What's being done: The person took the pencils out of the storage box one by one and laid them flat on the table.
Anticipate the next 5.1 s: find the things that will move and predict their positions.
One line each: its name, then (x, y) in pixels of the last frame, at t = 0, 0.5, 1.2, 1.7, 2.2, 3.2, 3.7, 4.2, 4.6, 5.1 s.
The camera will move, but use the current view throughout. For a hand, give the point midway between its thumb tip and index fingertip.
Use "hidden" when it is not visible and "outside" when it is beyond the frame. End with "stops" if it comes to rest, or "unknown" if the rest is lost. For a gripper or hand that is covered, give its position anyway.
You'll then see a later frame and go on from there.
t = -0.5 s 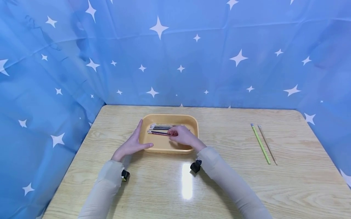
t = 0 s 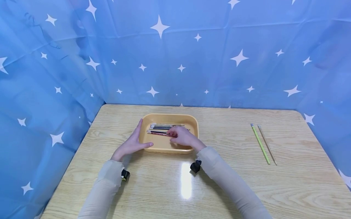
red pencil: (167, 134) (167, 136) (167, 136) (167, 136) (167, 136) (167, 126) (172, 119) (182, 117) (191, 115) (200, 117)
right hand: (173, 138) (174, 138) (174, 138) (174, 137) (174, 136) (175, 129) (180, 123) (190, 119) (198, 117) (208, 120)

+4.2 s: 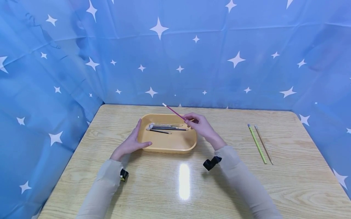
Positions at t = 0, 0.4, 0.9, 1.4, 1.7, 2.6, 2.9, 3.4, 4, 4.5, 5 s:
red pencil: (180, 117) (189, 115) (198, 117) (209, 122) (213, 124) (232, 130) (238, 132) (246, 135) (252, 139) (252, 141) (250, 142)
right hand: (189, 119) (197, 117) (206, 120) (216, 124) (220, 126) (239, 132) (245, 134) (253, 137) (259, 141) (259, 145) (257, 143)

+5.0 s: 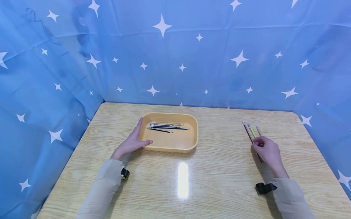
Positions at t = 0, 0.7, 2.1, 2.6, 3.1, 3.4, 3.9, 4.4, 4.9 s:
right hand: (258, 143) (248, 137) (216, 132) (207, 127) (198, 127) (190, 128) (180, 130) (169, 132) (164, 132)

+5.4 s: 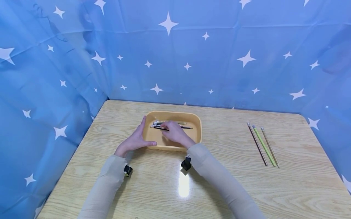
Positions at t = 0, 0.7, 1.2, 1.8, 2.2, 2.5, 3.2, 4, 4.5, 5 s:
short black pencil: (163, 129) (163, 131) (164, 133) (164, 134) (164, 132) (167, 130) (170, 127) (198, 119) (215, 121) (229, 127)
right hand: (165, 130) (166, 132) (168, 134) (168, 134) (169, 133) (172, 132) (180, 128) (204, 120) (221, 122) (235, 128)

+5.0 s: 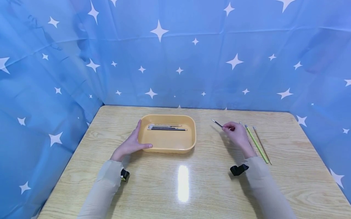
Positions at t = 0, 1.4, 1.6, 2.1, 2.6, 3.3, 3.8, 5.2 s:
short black pencil: (222, 127) (241, 134) stops
right hand: (228, 128) (247, 134) (247, 133) (235, 125) (199, 121) (176, 126) (170, 128) (164, 134)

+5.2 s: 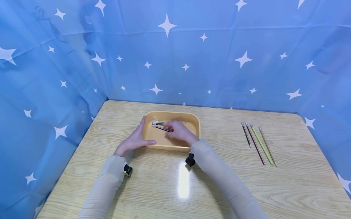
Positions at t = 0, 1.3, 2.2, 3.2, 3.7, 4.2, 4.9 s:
long dark blue pencil: (171, 132) (169, 129) (177, 122) (204, 122) (220, 126) (232, 134) (243, 140)
right hand: (168, 132) (169, 128) (177, 120) (205, 118) (221, 122) (234, 130) (245, 134)

